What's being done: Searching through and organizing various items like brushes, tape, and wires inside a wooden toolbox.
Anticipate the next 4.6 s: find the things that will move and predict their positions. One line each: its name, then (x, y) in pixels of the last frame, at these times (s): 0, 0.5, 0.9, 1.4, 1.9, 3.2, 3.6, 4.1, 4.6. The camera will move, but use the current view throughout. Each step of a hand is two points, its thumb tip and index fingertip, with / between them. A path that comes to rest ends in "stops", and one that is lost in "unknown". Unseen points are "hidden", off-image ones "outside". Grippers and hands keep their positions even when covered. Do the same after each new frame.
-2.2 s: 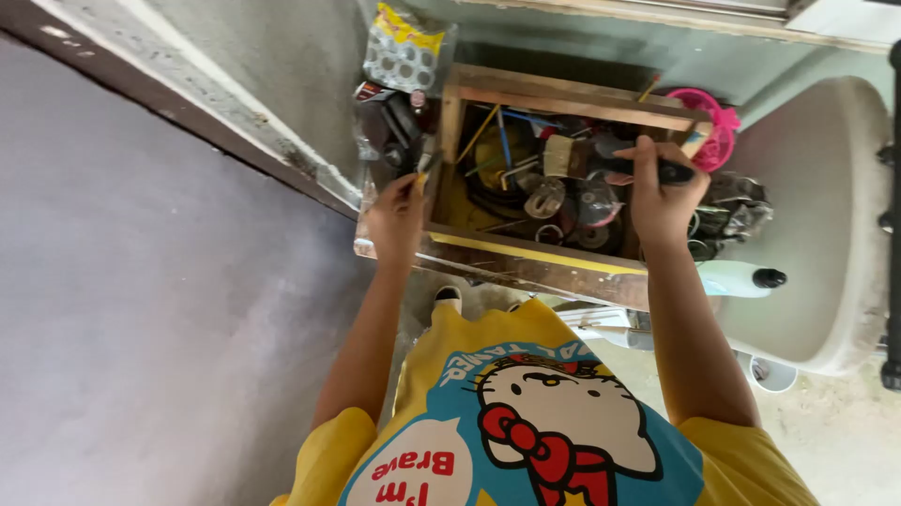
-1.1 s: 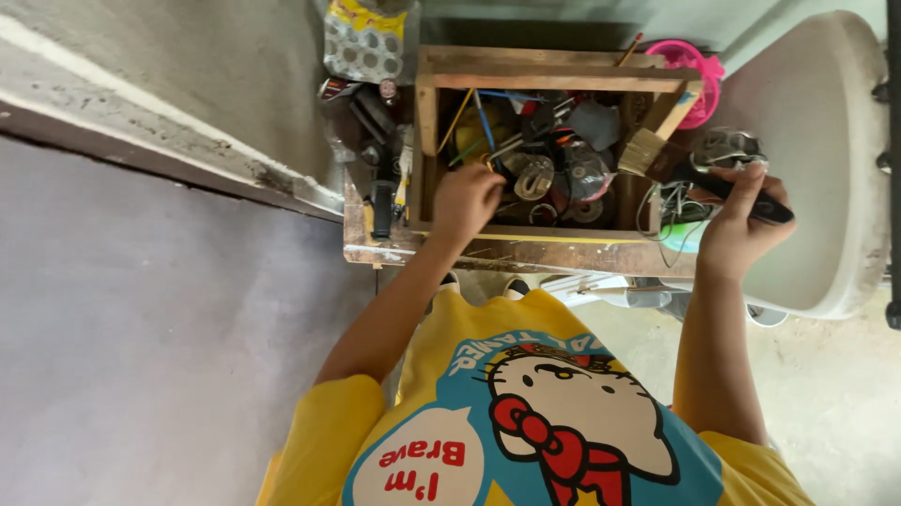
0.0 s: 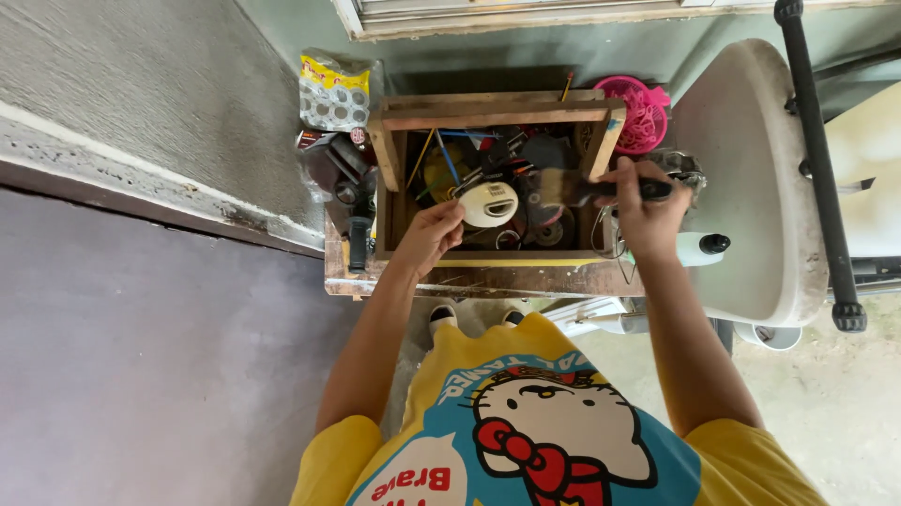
black-handled paintbrush: (598, 188) (580, 180) (541, 196) (538, 191) (561, 184) (551, 200) (561, 204) (523, 219) (507, 212)
round white plastic part: (489, 204) (470, 198) (462, 196) (462, 204) (449, 192) (505, 196) (485, 192) (461, 217) (448, 194)
left hand: (461, 214)/(467, 201) (445, 206)/(452, 193) (438, 207)/(446, 196) (440, 209)/(450, 198) (421, 198)/(431, 192) (481, 206)/(490, 196) (468, 205)/(474, 193) (439, 179)/(466, 217) (423, 163)/(452, 188)
right hand: (622, 163)/(609, 186) (614, 152)/(598, 179) (575, 164)/(565, 190) (581, 157)/(565, 183) (595, 156)/(577, 185) (523, 189)/(539, 201) (613, 205)/(600, 209) (547, 217)/(532, 223) (534, 217)/(518, 225)

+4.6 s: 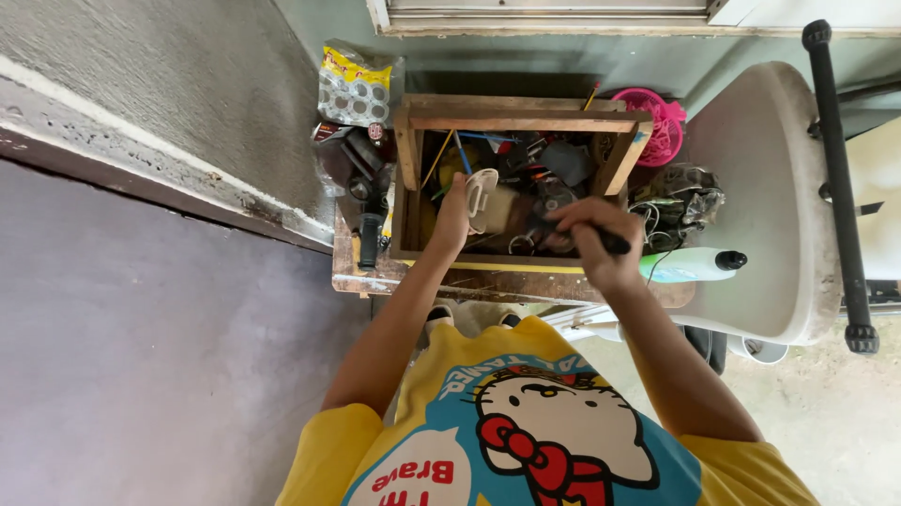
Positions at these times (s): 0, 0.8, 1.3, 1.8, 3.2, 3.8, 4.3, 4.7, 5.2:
black-handled paintbrush: (546, 222) (553, 193) (543, 214) (567, 183) (504, 235) (513, 217) (533, 224) (536, 212) (528, 199)
round white plastic part: (480, 200) (482, 186) (488, 177) (480, 166) (469, 203) stops
left hand: (457, 166)/(484, 194) (469, 153)/(499, 165) (471, 145)/(501, 159) (473, 146)/(480, 133) (477, 170)/(472, 201) (462, 167)/(470, 211) (453, 166)/(472, 210) (460, 169)/(482, 208) (464, 165)/(484, 190)
right hand: (573, 228)/(557, 236) (572, 213)/(558, 219) (564, 221)/(550, 228) (587, 196)/(579, 187) (514, 243)/(508, 231) (514, 232)/(512, 225) (539, 226)/(533, 219) (557, 203)/(553, 199) (542, 194)/(535, 187)

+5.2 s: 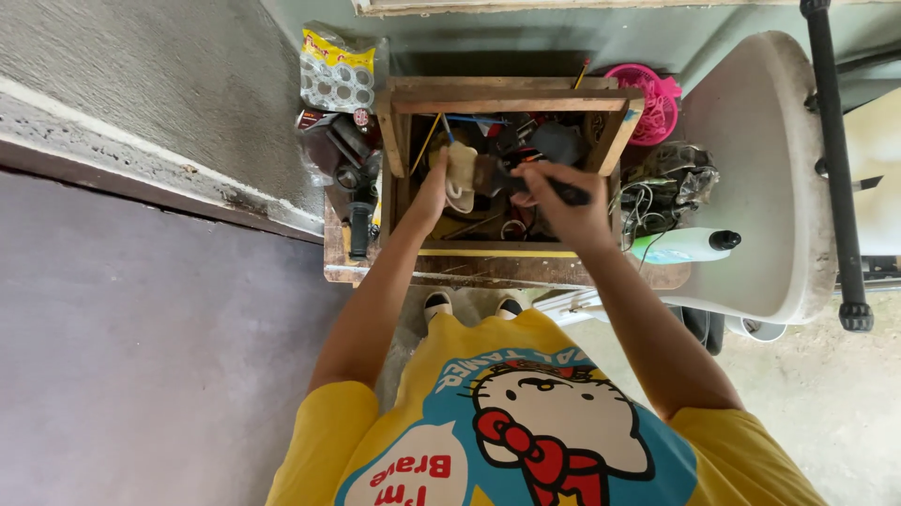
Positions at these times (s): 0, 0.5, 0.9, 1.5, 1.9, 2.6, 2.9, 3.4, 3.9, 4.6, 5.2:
black-handled paintbrush: (512, 180) (506, 195) (514, 195) (515, 194) (520, 198) (552, 183) (546, 195) (532, 204) (523, 200) (517, 203) (538, 197)
round white plastic part: (459, 180) (453, 181) (453, 184) (459, 177) (464, 178) (462, 180) (477, 166) (469, 181) (468, 172) (463, 182) (456, 184)
left hand: (450, 147)/(473, 172) (449, 137)/(472, 173) (443, 152)/(450, 195) (457, 142)/(480, 176) (448, 153)/(466, 151) (437, 164)/(457, 153) (432, 167)/(463, 157) (458, 162)/(475, 162) (459, 159)/(476, 150) (454, 171)/(469, 156) (435, 154)/(471, 155)
right hand: (527, 175)/(520, 168) (513, 193)/(506, 182) (523, 188)/(515, 182) (523, 192)/(516, 184) (532, 195)/(527, 192) (560, 188)/(554, 183) (554, 197)/(550, 190) (535, 208)/(531, 201) (532, 199)/(526, 197) (523, 196)/(517, 196) (549, 192)/(540, 188)

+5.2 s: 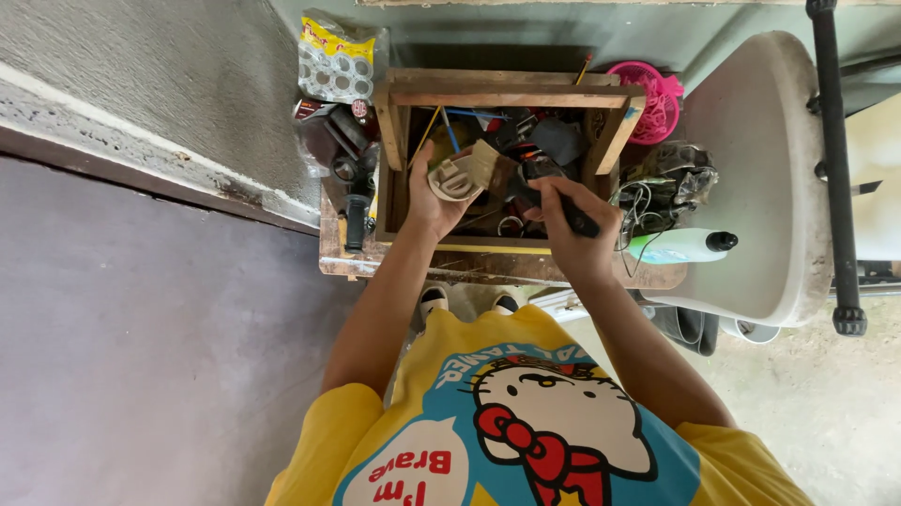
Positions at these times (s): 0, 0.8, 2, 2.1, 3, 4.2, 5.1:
black-handled paintbrush: (532, 193) (536, 183) (499, 173) (490, 186) (499, 188) (497, 191) (531, 172)
round white plastic part: (452, 179) (459, 183) (449, 159) (454, 157) (450, 177) (446, 176) (360, 168)
left hand: (431, 147)/(468, 150) (440, 159)/(472, 157) (443, 134)/(469, 139) (432, 123)/(468, 133) (440, 129)/(479, 161) (442, 129)/(470, 157) (349, 172)/(338, 169)
right hand: (544, 188)/(535, 184) (558, 167)/(549, 166) (503, 184)/(502, 174) (492, 192)/(487, 181) (501, 194)/(494, 184) (501, 200)/(495, 195) (544, 181)/(543, 177)

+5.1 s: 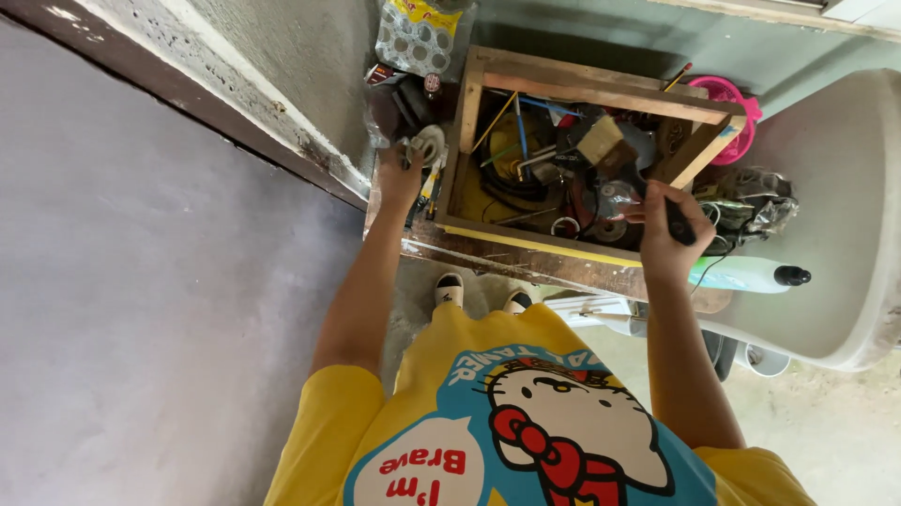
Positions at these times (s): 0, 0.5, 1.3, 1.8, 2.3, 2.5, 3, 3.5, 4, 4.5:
black-handled paintbrush: (636, 180) (708, 188) (797, 219) (713, 207) (665, 189) (637, 184) (633, 209) (650, 208) (622, 204) (620, 210)
hex key set in black holder: (542, 152) (542, 152) (586, 134) (584, 134) (555, 136) (561, 142) (544, 107) (527, 98) (606, 134) (604, 135)
left hand: (419, 149)/(405, 144) (543, 168)/(545, 161) (565, 159)/(559, 133) (573, 158)/(567, 139) (535, 155)/(534, 139) (541, 161)/(540, 147) (541, 127)/(542, 114) (535, 116)/(522, 109) (603, 168)/(604, 149) (597, 154)/(602, 143)
right hand: (651, 191)/(648, 187) (726, 206)/(719, 206) (816, 233)/(805, 230) (731, 214)/(727, 210) (677, 203)/(675, 196) (640, 196)/(642, 190) (635, 208)/(633, 210) (651, 208)/(646, 208) (603, 204)/(619, 208) (599, 204)/(616, 210)

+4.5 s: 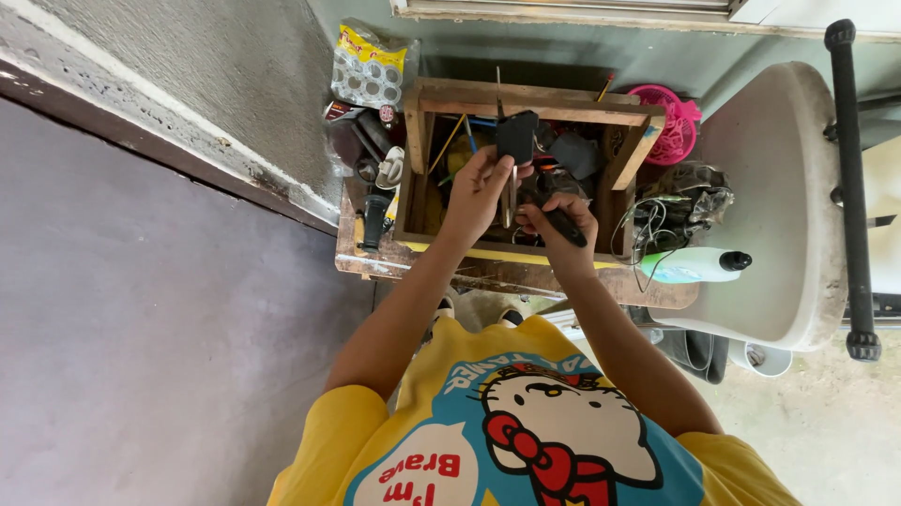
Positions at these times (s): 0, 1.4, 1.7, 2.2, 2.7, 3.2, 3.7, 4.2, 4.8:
black-handled paintbrush: (546, 211) (537, 227) (588, 202) (577, 184) (599, 177) (570, 167) (544, 205) (553, 193) (548, 187)
hex key set in black holder: (514, 142) (495, 152) (492, 162) (493, 188) (482, 175) (494, 178) (485, 169) (480, 173) (471, 165)
left hand: (513, 160)/(520, 150) (506, 166)/(505, 167) (484, 177)/(476, 171) (498, 195)/(486, 188) (477, 173)/(494, 195) (486, 167)/(520, 196) (462, 144)/(528, 182) (464, 158)/(511, 181) (450, 151)/(497, 174)
right hand: (527, 206)/(543, 211) (515, 236)/(529, 231) (605, 210)/(601, 206) (583, 194)/(572, 186) (606, 181)/(604, 179) (570, 178)/(568, 173) (549, 204)/(544, 205) (555, 194)/(550, 197) (551, 185)/(545, 189)

